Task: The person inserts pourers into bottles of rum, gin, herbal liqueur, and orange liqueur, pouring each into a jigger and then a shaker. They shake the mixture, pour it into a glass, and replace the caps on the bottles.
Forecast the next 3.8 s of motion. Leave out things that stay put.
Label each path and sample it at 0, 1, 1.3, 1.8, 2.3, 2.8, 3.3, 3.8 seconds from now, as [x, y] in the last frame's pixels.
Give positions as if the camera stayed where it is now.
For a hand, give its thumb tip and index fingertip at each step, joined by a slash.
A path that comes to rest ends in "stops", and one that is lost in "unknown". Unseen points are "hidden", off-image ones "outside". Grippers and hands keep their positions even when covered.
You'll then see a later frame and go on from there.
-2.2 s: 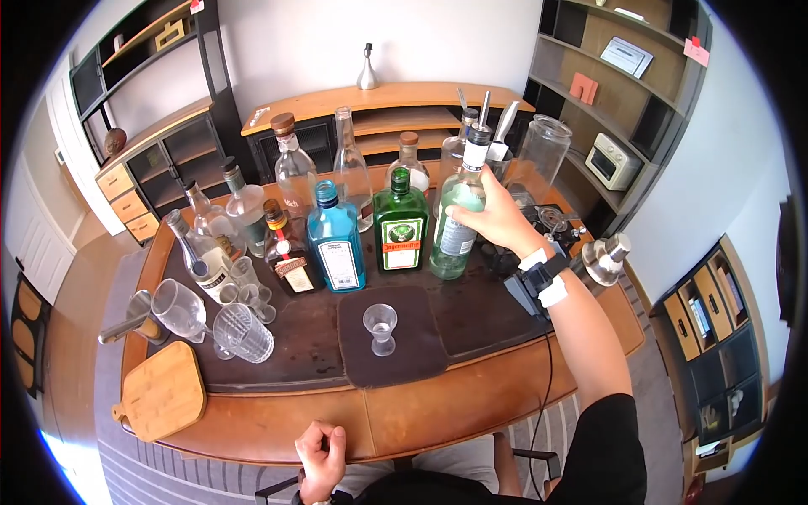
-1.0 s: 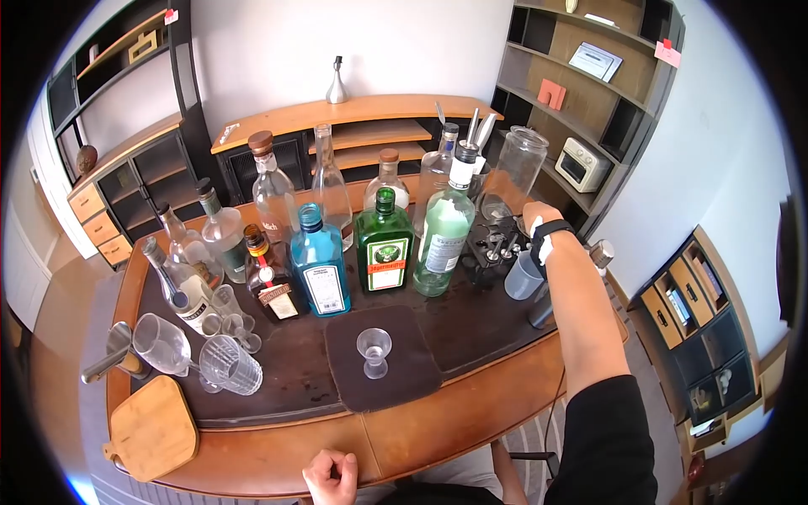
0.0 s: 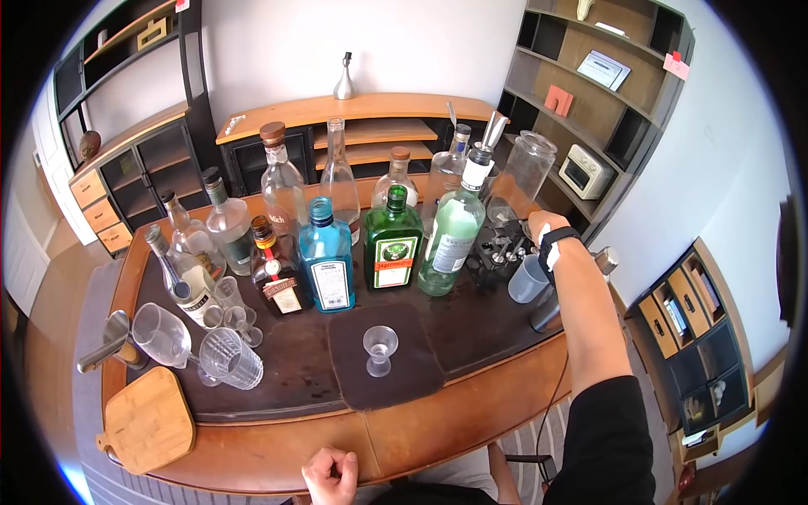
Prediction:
metal pourer with black rubber stopper: hidden [598, 211] [420, 432] [422, 460] [433, 433] [380, 182] [317, 181] [320, 197]
left hand: [350, 453]/[347, 462] [353, 452]/[348, 463] [376, 472]/[366, 453] [393, 471]/[392, 468] [404, 445]/[402, 440] [325, 247]/[289, 217] [338, 213]/[317, 202] [335, 213]/[317, 203]
right hand: [538, 237]/[536, 232] [597, 204]/[587, 230] [449, 426]/[443, 421] [448, 458]/[443, 450] [458, 430]/[453, 424] [388, 162]/[389, 164] [308, 161]/[315, 163] [309, 175]/[318, 176]

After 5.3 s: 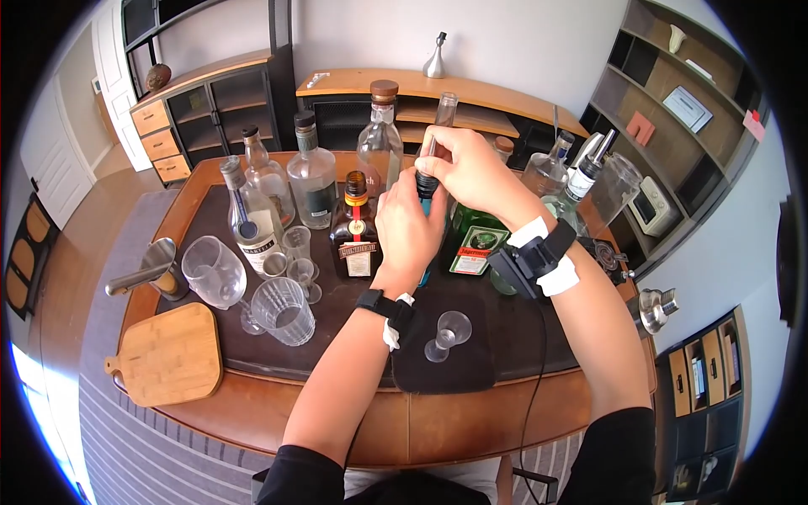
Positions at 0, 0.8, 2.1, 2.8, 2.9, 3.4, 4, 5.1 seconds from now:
metal pourer with black rubber stopper: [427, 177] [426, 163] [615, 49] [610, 122] [615, 126] [583, 129] [579, 205] [556, 312]
blue Bombay Sapphire gin bottle: [431, 240] [423, 241] [584, 336] [562, 361] [562, 370] [548, 352] [563, 355] [593, 340]
left hand: [439, 189]/[419, 177] [444, 193]/[424, 180] [754, 227]/[688, 183] [706, 334]/[683, 260] [706, 346]/[692, 277] [659, 261]/[640, 259] [640, 354]/[632, 310] [457, 368]/[419, 320]
right hand: [419, 164]/[429, 163] [483, 251]/[478, 234] [614, 420]/[522, 367] [574, 381]/[485, 416] [568, 385]/[487, 446] [595, 434]/[520, 370] [598, 389]/[531, 387] [637, 365]/[620, 331]

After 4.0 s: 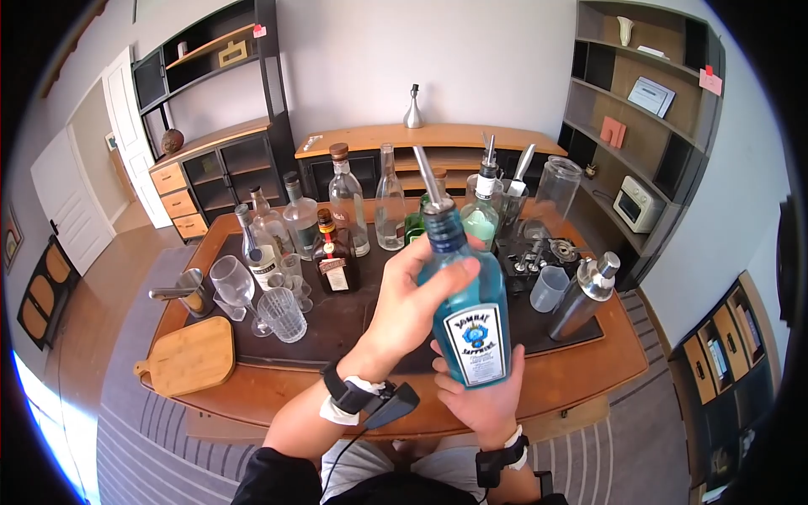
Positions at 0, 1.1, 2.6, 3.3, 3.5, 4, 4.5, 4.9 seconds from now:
metal pourer with black rubber stopper: [434, 192] [474, 286] [446, 323] [450, 319] stops
blue Bombay Sapphire gin bottle: [467, 309] [524, 310] [511, 316] [513, 313] stops
left hand: [468, 267]/[473, 245] [394, 334]/[362, 298] [402, 337]/[399, 320] stops
right hand: [522, 344]/[447, 340] [564, 321]/[543, 294] [537, 306]/[531, 297] [536, 303]/[534, 294] [534, 304]/[532, 295] [536, 304]/[535, 296] [539, 303]/[539, 294] [539, 303]/[541, 293]

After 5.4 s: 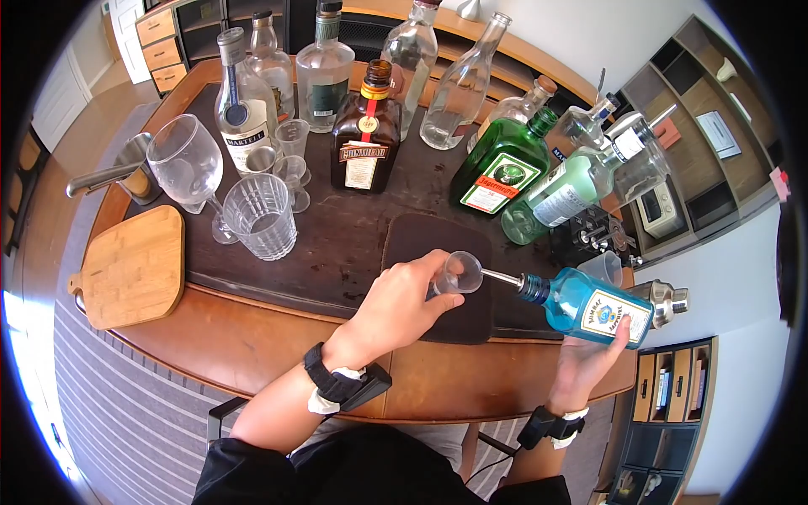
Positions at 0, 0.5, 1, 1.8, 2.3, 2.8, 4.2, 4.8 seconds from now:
metal pourer with black rubber stopper: [513, 279] hidden hidden [512, 278] [506, 279] [508, 278] [525, 277] [570, 290]
blue Bombay Sapphire gin bottle: [596, 308] hidden hidden [601, 308] [591, 305] [578, 308] [564, 312] [558, 315]
left hand: [453, 299]/[451, 273] [453, 299]/[451, 273] [455, 299]/[450, 272] [457, 298]/[453, 270] [457, 299]/[454, 271] [453, 300]/[452, 271] [461, 302]/[461, 271] [582, 404]/[586, 271]

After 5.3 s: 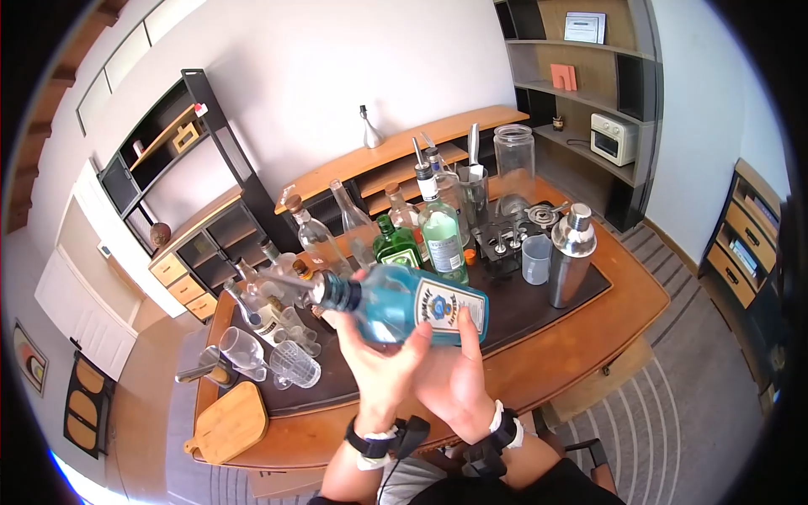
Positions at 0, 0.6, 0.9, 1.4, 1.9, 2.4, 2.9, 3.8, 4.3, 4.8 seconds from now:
metal pourer with black rubber stopper: [304, 287] [238, 138] [253, 170] [325, 218] [336, 227] stops
blue Bombay Sapphire gin bottle: [413, 306] [309, 249] [312, 258] [354, 269] [363, 274] stops
steel cocktail shaker cup: [568, 271] [568, 271] [568, 271] [568, 271] [568, 271] [568, 271] [568, 271] [561, 271] [538, 285] [457, 309]
steel shaker strainer lid: [574, 235] [574, 235] [574, 235] [574, 235] [574, 235] [574, 235] [574, 235] [572, 234] [552, 244] [461, 275]
small steel shaker cap: [579, 215] [579, 215] [579, 215] [579, 215] [579, 215] [579, 215] [579, 215] [578, 213] [557, 221] [460, 253]
left hand: [426, 326]/[358, 275] [298, 244]/[284, 182] [304, 256]/[295, 204] [361, 268]/[342, 238] [371, 272]/[351, 242] [364, 272]/[337, 245] [408, 358]/[367, 326] [394, 353]/[384, 338] [394, 354]/[383, 338] [413, 363]/[372, 324]
right hand: [465, 305]/[415, 297] [328, 284]/[346, 205] [314, 290]/[306, 232] [392, 309]/[387, 279] [471, 375]/[463, 354] [478, 388]/[471, 371] [479, 393]/[472, 377] [557, 259]/[574, 216] [535, 276]/[550, 231] [453, 309]/[458, 253]

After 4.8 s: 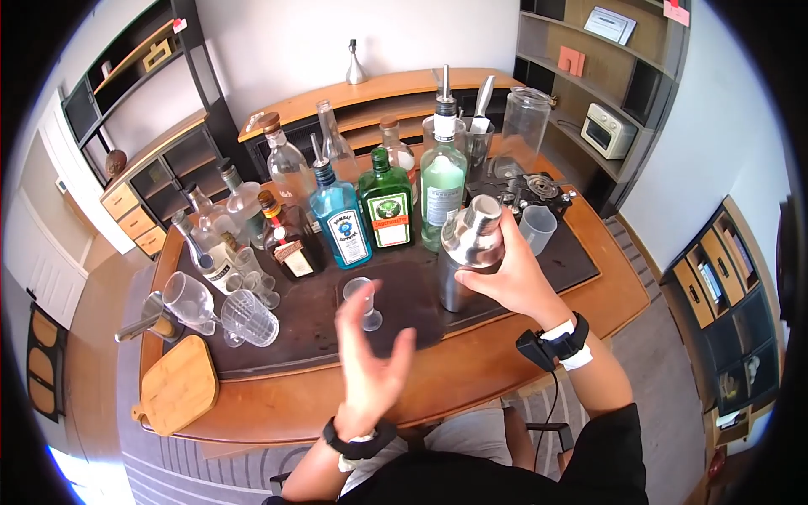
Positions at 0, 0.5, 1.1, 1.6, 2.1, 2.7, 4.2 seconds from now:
steel cocktail shaker cup: [462, 274] [464, 258] [461, 261] [468, 264] [469, 263] [462, 261] [466, 253]
steel shaker strainer lid: [473, 235] [470, 233] [463, 232] [470, 232] [472, 232] [471, 225] [565, 273]
small steel shaker cap: [484, 210] [479, 204] [531, 183] [519, 278] [515, 289] stops
left hand: [407, 335]/[362, 283] [497, 262]/[444, 208] [488, 256]/[435, 212] [494, 260]/[439, 214] [495, 260]/[440, 216] [492, 263]/[439, 225] [496, 264]/[443, 227]
right hand: [463, 275]/[476, 209] [463, 215]/[475, 171] [550, 186]/[531, 152] [517, 292]/[523, 277] [500, 271]/[514, 218] [453, 225]/[460, 209] [563, 263]/[564, 253]

